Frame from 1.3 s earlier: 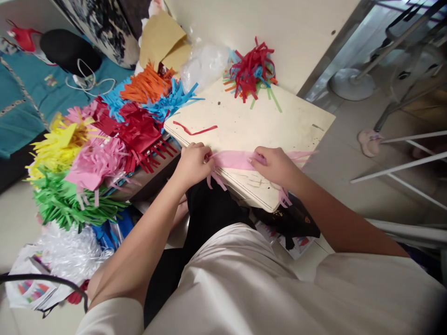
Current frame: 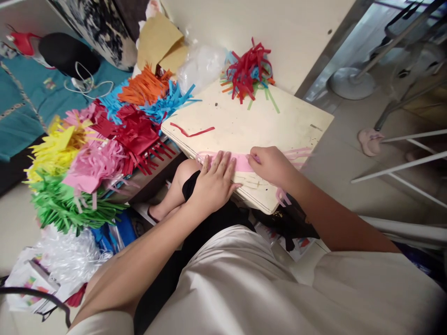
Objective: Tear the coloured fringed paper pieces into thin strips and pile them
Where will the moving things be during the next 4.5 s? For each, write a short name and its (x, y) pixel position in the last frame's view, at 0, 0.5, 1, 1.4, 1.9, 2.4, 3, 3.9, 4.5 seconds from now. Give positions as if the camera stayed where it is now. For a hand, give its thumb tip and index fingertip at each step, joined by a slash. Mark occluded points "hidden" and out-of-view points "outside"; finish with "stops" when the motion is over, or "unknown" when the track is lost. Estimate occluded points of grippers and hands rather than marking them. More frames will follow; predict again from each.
left hand: (237, 183)/(236, 159) (235, 178)/(235, 156) (238, 178)/(237, 153) (262, 196)/(248, 167) (255, 195)/(247, 168) (228, 183)/(235, 178) (224, 168)/(221, 172) (244, 186)/(250, 181) (243, 189)/(240, 166)
right hand: (249, 157)/(256, 166) (252, 157)/(253, 162) (254, 157)/(254, 160) (252, 158)/(253, 160) (260, 168)/(251, 160) (251, 185)/(246, 176) (256, 165)/(259, 173) (257, 165)/(258, 171) (256, 164)/(255, 169)

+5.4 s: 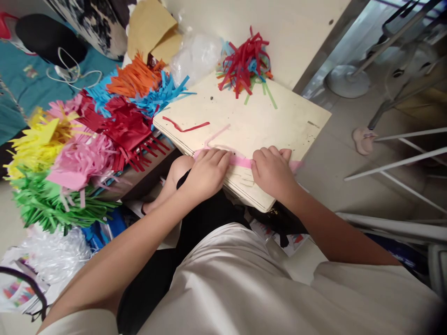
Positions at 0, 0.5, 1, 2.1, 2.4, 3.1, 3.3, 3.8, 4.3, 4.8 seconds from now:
pink fringed paper piece: (241, 162) (239, 164) (239, 164) (239, 162) (241, 162) (238, 163) (235, 166) (232, 164) stops
left hand: (228, 167)/(232, 155) (220, 159)/(223, 161) (219, 159)/(219, 160) (218, 153)/(220, 156) (240, 178)/(247, 167) (229, 183)/(236, 164) (215, 174)/(227, 171) (218, 166)/(216, 170) (216, 161)/(213, 165) (213, 161)/(211, 165)
right hand: (256, 161)/(254, 166) (255, 161)/(254, 166) (255, 161)/(255, 166) (257, 161)/(255, 166) (255, 161)/(254, 164) (247, 174)/(243, 173) (247, 173)/(244, 175) (246, 167)/(246, 172) (251, 160)/(253, 168) (250, 159)/(253, 167)

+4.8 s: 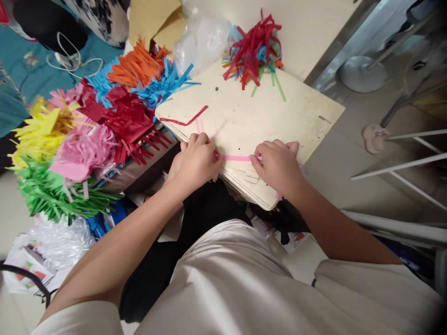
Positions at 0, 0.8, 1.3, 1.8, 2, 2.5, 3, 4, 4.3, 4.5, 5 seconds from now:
pink fringed paper piece: (237, 158) (237, 158) (238, 157) (237, 156) (237, 157) (235, 156) (237, 165) (139, 218) (126, 213) (146, 196) (150, 205)
left hand: (216, 156)/(214, 160) (223, 157)/(224, 163) (220, 155)/(221, 159) (218, 154)/(217, 155) (218, 152)/(217, 154) (215, 156)/(224, 158) (228, 171)/(234, 166) (127, 232)/(146, 217) (97, 200)/(121, 188) (126, 187)/(141, 179) unknown
right hand: (255, 155)/(258, 163) (251, 159)/(252, 164) (255, 155)/(253, 161) (256, 153)/(258, 160) (257, 152)/(257, 159) (252, 161)/(244, 165) (241, 169)/(242, 167) (137, 220)/(154, 211) (107, 193)/(120, 179) (121, 183)/(131, 171) (129, 191)/(143, 178)

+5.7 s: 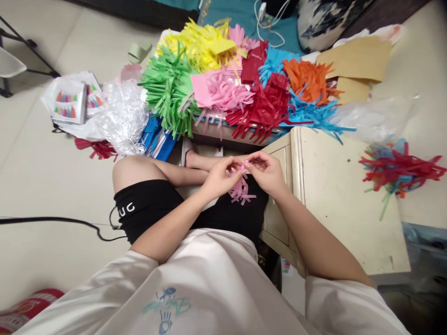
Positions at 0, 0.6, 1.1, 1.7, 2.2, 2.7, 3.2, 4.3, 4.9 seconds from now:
pink fringed paper piece: (240, 186) (238, 194) (238, 198) (243, 195) (241, 196) (237, 198) (240, 201) (242, 204) (259, 203)
left hand: (249, 170)/(244, 169) (246, 178)/(242, 174) (247, 179)/(241, 179) (245, 180)/(246, 179) (247, 179)/(249, 180) (254, 182)/(245, 184) (253, 185)/(244, 188) (252, 185)/(242, 187) (275, 187)/(265, 190)
right hand: (241, 165)/(246, 162) (245, 171)/(246, 169) (247, 172)/(247, 173) (247, 169)/(248, 174) (247, 168)/(248, 174) (249, 170)/(249, 176) (254, 165)/(253, 170) (364, 148)/(360, 150) (275, 167)/(276, 164)

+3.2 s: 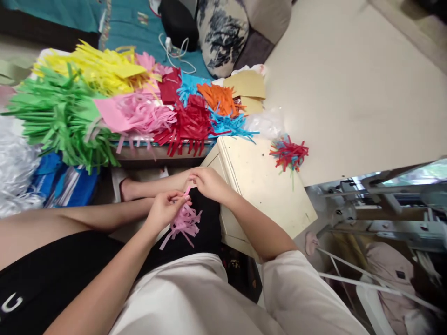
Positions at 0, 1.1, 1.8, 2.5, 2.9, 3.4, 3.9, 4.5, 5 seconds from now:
pink fringed paper piece: (184, 217) (187, 219) (196, 214) (197, 207) (194, 210) (187, 213) (190, 207) (261, 146) (289, 148)
left hand: (194, 196)/(189, 201) (193, 197)/(188, 201) (207, 193)/(203, 197) (200, 190)/(203, 194) (196, 187)/(199, 190) (197, 187)/(196, 193) (193, 196)/(192, 200) (157, 185)/(159, 193) (169, 184)/(169, 185)
right hand: (192, 176)/(191, 181) (267, 142)/(267, 144) (199, 176)/(205, 171) (195, 178)/(209, 177) (190, 183)/(196, 179) (192, 181)/(198, 185) (195, 184)/(199, 186) (284, 142)/(286, 150) (228, 165)/(225, 163)

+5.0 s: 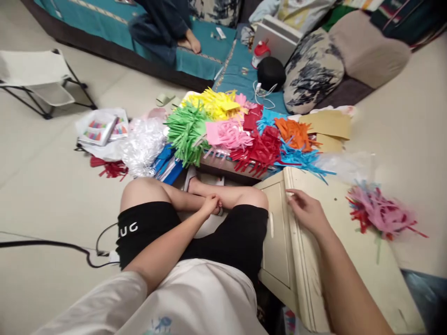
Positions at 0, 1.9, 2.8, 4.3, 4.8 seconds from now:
yellow fringed paper piece: hidden (237, 104) (230, 102) (265, 112) (268, 207)
left hand: (223, 194)/(222, 195) (231, 106)/(229, 105) (222, 110)/(221, 109) (261, 112)/(259, 112) (269, 190)/(256, 189)
right hand: (289, 198)/(284, 194) (246, 198)/(243, 201) (244, 198)/(242, 202) unknown

